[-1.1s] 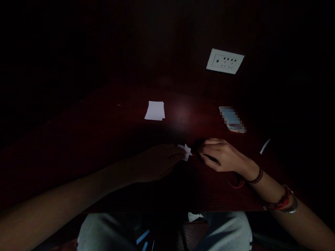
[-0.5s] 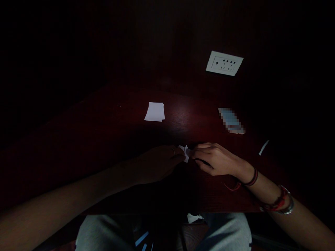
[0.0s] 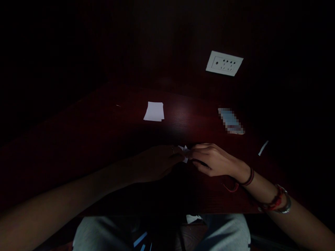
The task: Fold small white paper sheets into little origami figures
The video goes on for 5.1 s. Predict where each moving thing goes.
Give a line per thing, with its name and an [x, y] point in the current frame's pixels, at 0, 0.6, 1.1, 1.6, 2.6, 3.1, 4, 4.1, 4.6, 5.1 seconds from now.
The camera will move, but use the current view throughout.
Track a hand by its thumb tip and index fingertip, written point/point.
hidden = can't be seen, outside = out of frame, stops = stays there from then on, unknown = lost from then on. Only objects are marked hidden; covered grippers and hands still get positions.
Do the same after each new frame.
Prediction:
left hand: [175, 165]/[187, 160] [172, 156]/[186, 152] [176, 162]/[184, 159] [177, 160]/[187, 156] [174, 164]/[188, 158] [173, 164]/[189, 160] [172, 163]/[190, 158] [172, 163]/[191, 158] [175, 166]/[191, 159] [182, 168]/[189, 157]
right hand: [195, 163]/[190, 162] [198, 158]/[194, 154] [200, 153]/[195, 148] [193, 160]/[191, 156] [194, 154]/[193, 153] [194, 153]/[194, 150] [199, 149]/[195, 145] [201, 151]/[193, 151] [203, 157]/[195, 157] [199, 154]/[195, 151]

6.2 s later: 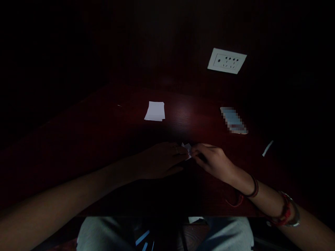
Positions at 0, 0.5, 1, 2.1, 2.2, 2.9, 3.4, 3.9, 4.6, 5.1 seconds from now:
small white origami figure: [187, 151] [187, 151] [187, 152] [187, 151] [187, 151] [186, 157] [189, 153] [186, 157] stops
left hand: [183, 169]/[191, 159] [181, 169]/[190, 159] [181, 169]/[190, 159] [181, 169]/[190, 160] [181, 168]/[190, 159] [180, 162]/[187, 152] [182, 156]/[187, 151] [179, 149]/[182, 143] [180, 167]/[190, 163] [178, 174]/[191, 166]
right hand: [196, 156]/[191, 155] [197, 160]/[193, 156] [198, 160]/[193, 158] [198, 161]/[192, 160] [199, 161]/[193, 160] [201, 158]/[197, 153] [199, 160]/[192, 153] [202, 155]/[194, 146] [195, 167]/[189, 161] [193, 160]/[188, 154]

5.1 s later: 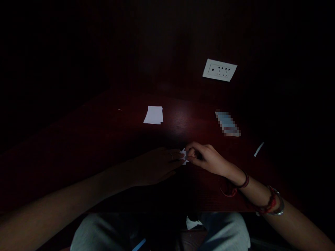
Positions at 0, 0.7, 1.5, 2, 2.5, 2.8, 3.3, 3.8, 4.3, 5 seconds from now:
left hand: [177, 172]/[188, 165] [177, 170]/[187, 163] [171, 166]/[188, 164] [163, 160]/[186, 163] [163, 160]/[186, 164] [164, 160]/[184, 162] [169, 161]/[188, 162] [175, 165]/[190, 163] [175, 168]/[188, 161] [163, 158]/[185, 160]
right hand: [190, 159]/[185, 154] [189, 157]/[187, 154] [189, 156]/[189, 154] [193, 166]/[185, 164] [196, 165]/[192, 164] [200, 158]/[195, 155] [195, 162]/[188, 157] [190, 157]/[186, 154] [188, 154]/[185, 146] [189, 152]/[187, 143]

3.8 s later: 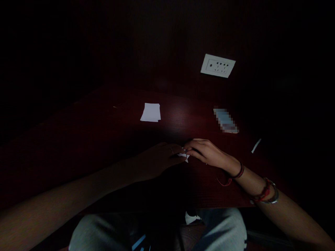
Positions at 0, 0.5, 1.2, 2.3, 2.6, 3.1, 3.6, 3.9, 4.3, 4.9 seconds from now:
left hand: [173, 162]/[188, 160] [173, 165]/[187, 158] [161, 155]/[183, 157] [163, 154]/[184, 157] [164, 154]/[184, 157] [161, 154]/[183, 158] [161, 154]/[184, 157] [162, 154]/[184, 157] [164, 156]/[184, 157] [170, 158]/[186, 157]
right hand: [188, 154]/[184, 152] [186, 151]/[183, 143] [188, 148]/[185, 140] unknown

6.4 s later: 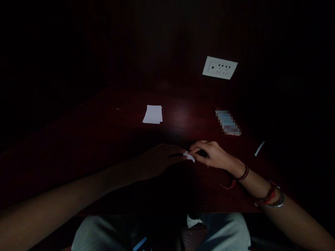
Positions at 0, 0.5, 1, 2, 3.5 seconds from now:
small white origami figure: [189, 156] [190, 156] [189, 155] [190, 153] [190, 149]
left hand: [171, 162]/[189, 159] [170, 161]/[189, 159] [168, 160]/[189, 159] [171, 161]/[191, 158] [161, 139]/[172, 137]
right hand: [194, 155]/[189, 152] [197, 155]/[193, 155] [195, 155]/[189, 152] [197, 155]/[189, 152] [197, 141]/[186, 131]

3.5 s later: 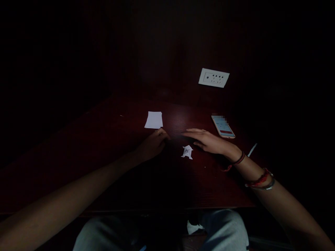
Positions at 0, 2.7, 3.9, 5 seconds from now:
small white origami figure: [187, 151] [199, 107] [201, 110] [201, 110]
white rectangular paper sheet: hidden hidden [149, 119] [191, 153]
left hand: [162, 143]/[172, 141] [179, 108]/[179, 105] [141, 129]/[144, 120] [180, 160]/[189, 157]
right hand: [194, 145]/[183, 136] [195, 107]/[194, 105] [157, 122]/[154, 123] [194, 142]/[190, 138]

